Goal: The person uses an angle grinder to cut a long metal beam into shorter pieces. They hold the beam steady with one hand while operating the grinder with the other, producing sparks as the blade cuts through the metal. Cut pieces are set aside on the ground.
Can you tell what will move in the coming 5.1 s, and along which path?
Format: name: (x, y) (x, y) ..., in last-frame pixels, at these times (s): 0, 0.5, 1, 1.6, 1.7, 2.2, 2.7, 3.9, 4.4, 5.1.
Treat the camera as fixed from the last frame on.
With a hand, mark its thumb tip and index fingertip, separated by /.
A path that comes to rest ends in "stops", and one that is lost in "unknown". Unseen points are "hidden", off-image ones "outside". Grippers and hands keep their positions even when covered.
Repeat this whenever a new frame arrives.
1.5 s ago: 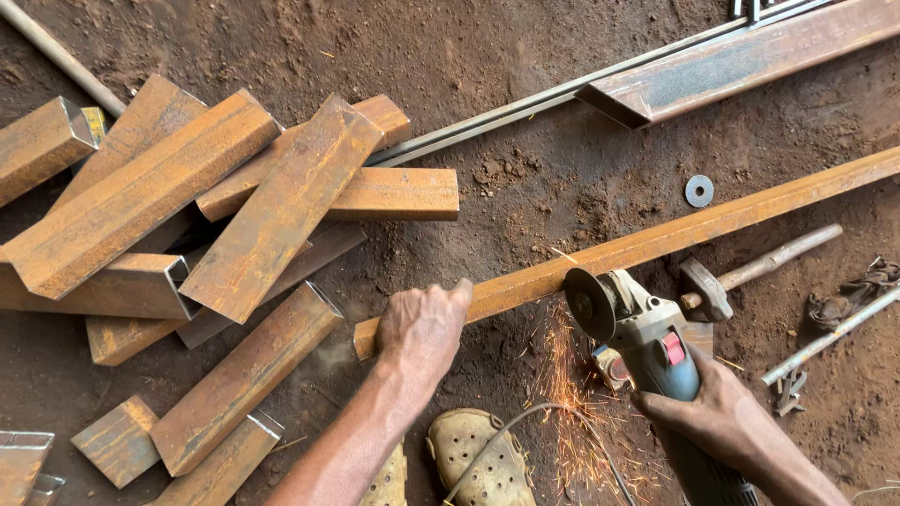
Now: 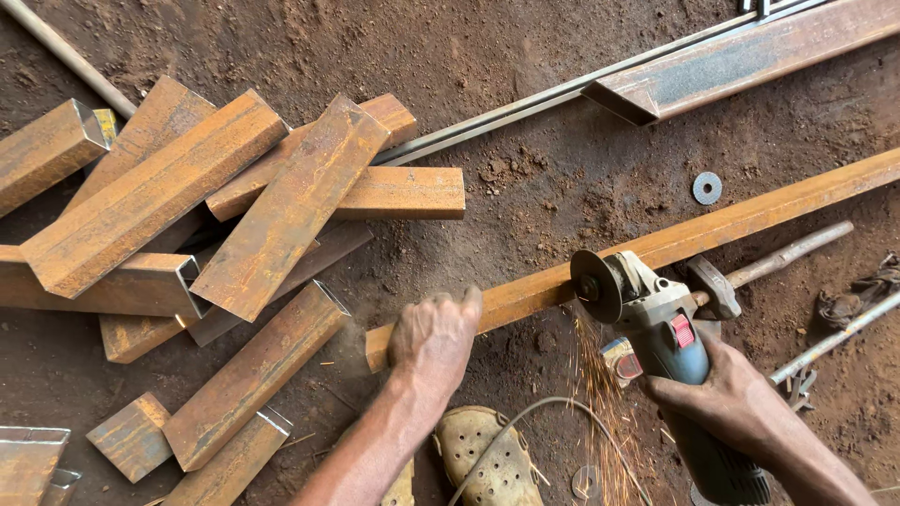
angle grinder: (667, 349) (705, 352) (723, 353) (669, 347) (666, 341) (659, 329) (660, 339) (659, 360) (659, 354) (670, 394)
long rusty metal beam: (637, 253) (631, 279) (636, 277) (636, 246) (637, 244) (637, 243) (638, 243) (636, 244) (635, 245) (628, 274)
left hand: (443, 310)/(463, 279) (464, 363)/(481, 280) (477, 391)/(457, 338) (424, 300)/(453, 272) (431, 287)/(451, 269) (443, 288)/(454, 276) (440, 290)/(457, 271) (443, 293)/(457, 274) (439, 292)/(451, 277) (437, 372)/(482, 289)
right hand: (652, 389)/(672, 350) (678, 398)/(696, 370) (703, 400)/(715, 373) (652, 386)/(667, 345) (647, 373)/(661, 338) (636, 350)/(667, 329) (633, 361)/(665, 337) (638, 384)/(660, 364) (635, 375)/(660, 356) (655, 427)/(672, 381)

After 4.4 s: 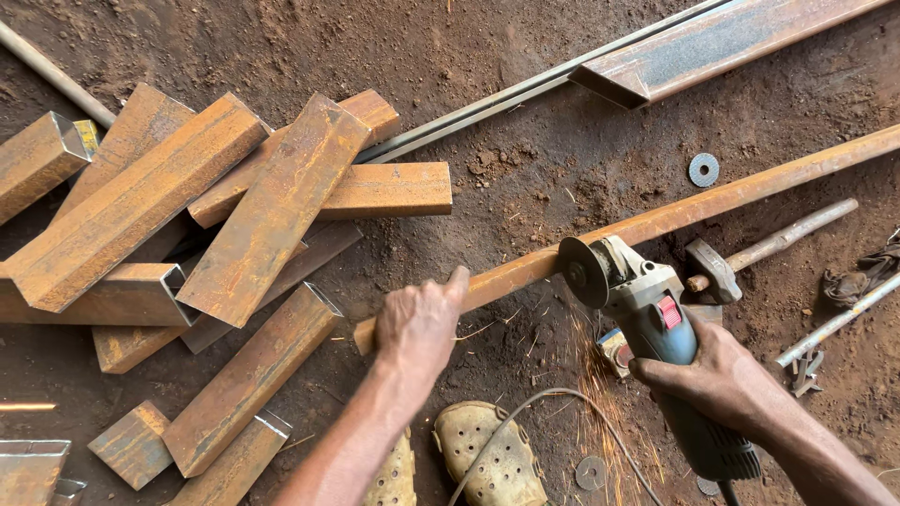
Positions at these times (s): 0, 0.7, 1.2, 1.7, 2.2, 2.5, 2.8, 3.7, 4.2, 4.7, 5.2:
angle grinder: (660, 342) (673, 382) (660, 395) (659, 378) (654, 360) (650, 349) (651, 353) (657, 365) (657, 362) (662, 371) (661, 372)
long rusty metal beam: (631, 232) (627, 261) stops
left hand: (435, 289)/(446, 272) (436, 368)/(477, 284) (451, 344)/(467, 290) (456, 340)/(468, 290) (463, 339)/(470, 289) (465, 340)/(471, 289) (462, 337)/(470, 289) (455, 340)/(471, 290) (460, 341)/(470, 292) stops
right hand: (636, 364)/(661, 343) (658, 416)/(675, 368) (645, 420)/(677, 368) (644, 403)/(668, 361) (639, 384)/(659, 360) (632, 373)/(653, 345) (638, 379)/(656, 348) (643, 391)/(661, 369) (643, 390)/(662, 364) (647, 398)/(666, 370) (645, 398)/(666, 365)

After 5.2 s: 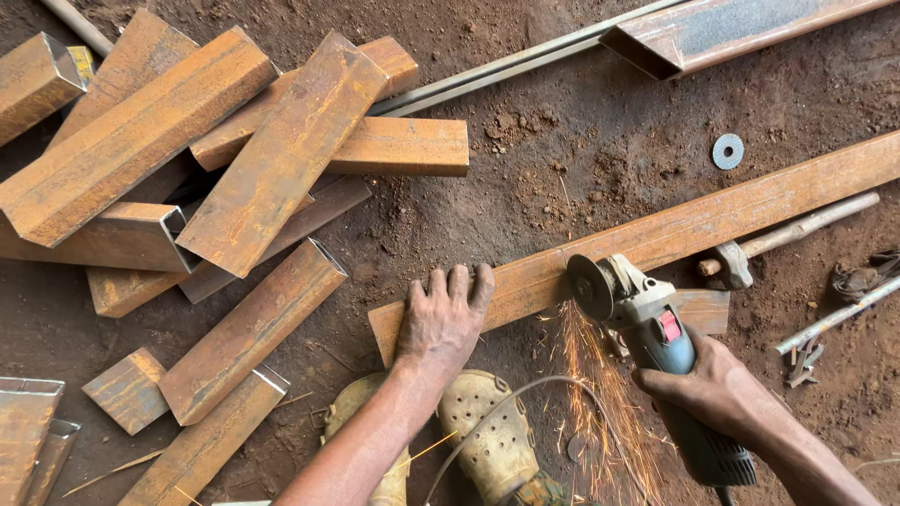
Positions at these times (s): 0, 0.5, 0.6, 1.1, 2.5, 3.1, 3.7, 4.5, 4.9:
angle grinder: (660, 354) (657, 349) (657, 344) (656, 342) (806, 329) (743, 274) (731, 261) (732, 260) (739, 285)
long rusty metal beam: (637, 243) (639, 243) (638, 242) (639, 241) (656, 231) stops
short rusty metal tube piece: hidden hidden hidden hidden (504, 283) (530, 286) (526, 287) (524, 284) (510, 289)
left hand: (459, 317)/(478, 261) (462, 312)/(480, 261) (463, 311)/(480, 262) (453, 314)/(479, 258) (461, 319)/(489, 250) (496, 307)/(504, 248) (488, 308)/(493, 259) (487, 311)/(490, 258) (475, 328)/(487, 250)
right hand: (642, 379)/(664, 348) (639, 372)/(662, 345) (639, 368)/(662, 345) (637, 365)/(659, 337) (786, 359)/(766, 338) (728, 311)/(715, 284) (713, 250)/(702, 263) (699, 285)/(703, 262) (704, 327)/(717, 294)

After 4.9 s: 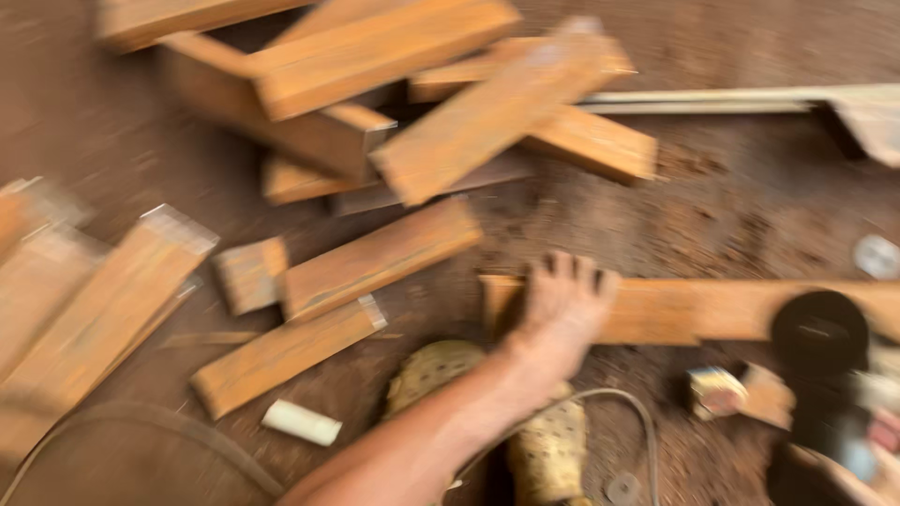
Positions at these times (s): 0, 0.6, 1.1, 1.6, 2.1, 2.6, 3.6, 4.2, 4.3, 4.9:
angle grinder: (830, 394) (708, 440) (698, 421) (709, 380) (745, 437) (712, 450) (727, 427) (723, 401) (724, 402) (725, 410)
short rusty metal tube piece: (598, 311) (542, 301) (539, 307) (539, 313) (516, 230) (524, 219) stops
left hand: (556, 334)/(597, 266) (528, 341)/(549, 265) (523, 343)/(540, 268) (523, 351)/(544, 276) (559, 321)/(563, 223) (541, 348)/(538, 272) (546, 355)/(549, 274) stops
right hand: (778, 421)/(796, 394) (687, 454)/(718, 413) (683, 429)/(718, 393) (690, 391)/(714, 361) (714, 449)/(735, 431) (692, 466)/(737, 426) (703, 436)/(731, 410) (705, 418)/(738, 381) (704, 421)/(736, 384) (702, 425)/(733, 399)

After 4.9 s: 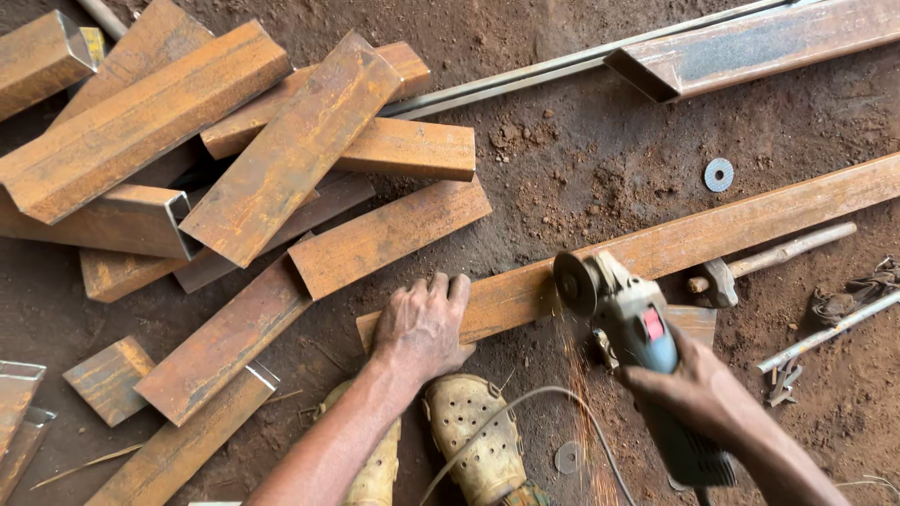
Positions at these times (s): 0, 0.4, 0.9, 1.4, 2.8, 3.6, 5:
angle grinder: (641, 351) (645, 349) (655, 384) (652, 382) (648, 373) (650, 360) (647, 333)
right hand: (623, 373)/(648, 338) (624, 371)/(647, 329) (636, 406)/(666, 366) (635, 407)/(662, 366) (627, 394)/(652, 361) (627, 381)/(650, 352) (625, 354)/(646, 337)

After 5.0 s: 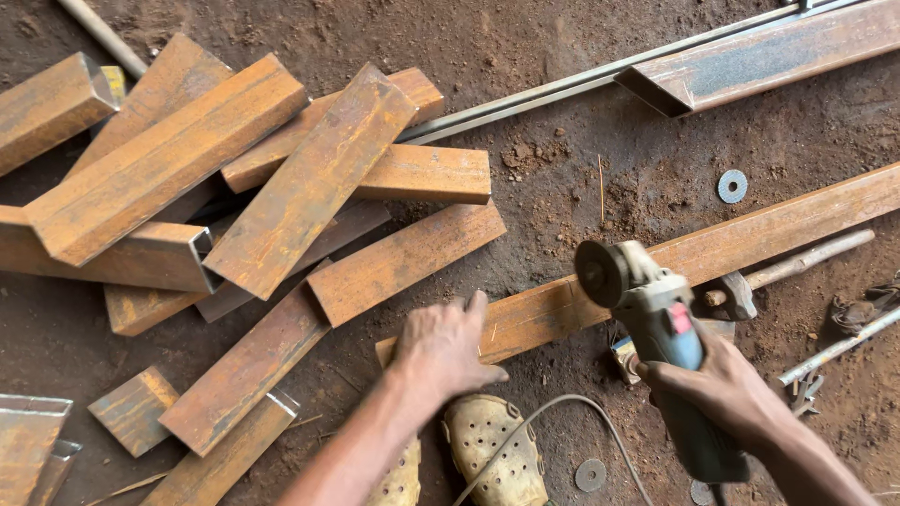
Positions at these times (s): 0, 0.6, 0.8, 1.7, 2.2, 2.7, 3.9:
angle grinder: (665, 347) (735, 369) (700, 383) (667, 393) (667, 390) (664, 387) (667, 376)
left hand: (498, 382)/(470, 306) (443, 319)/(465, 304) (444, 307)/(463, 283) (444, 314)/(458, 291) (445, 319)/(462, 294) (441, 315)/(455, 296) (449, 320)/(459, 304)
right hand: (643, 369)/(663, 350) (711, 428)/(729, 386) (690, 429)/(718, 357) (653, 422)/(685, 366) (650, 417)/(684, 353) (650, 416)/(679, 351) (648, 400)/(674, 353)

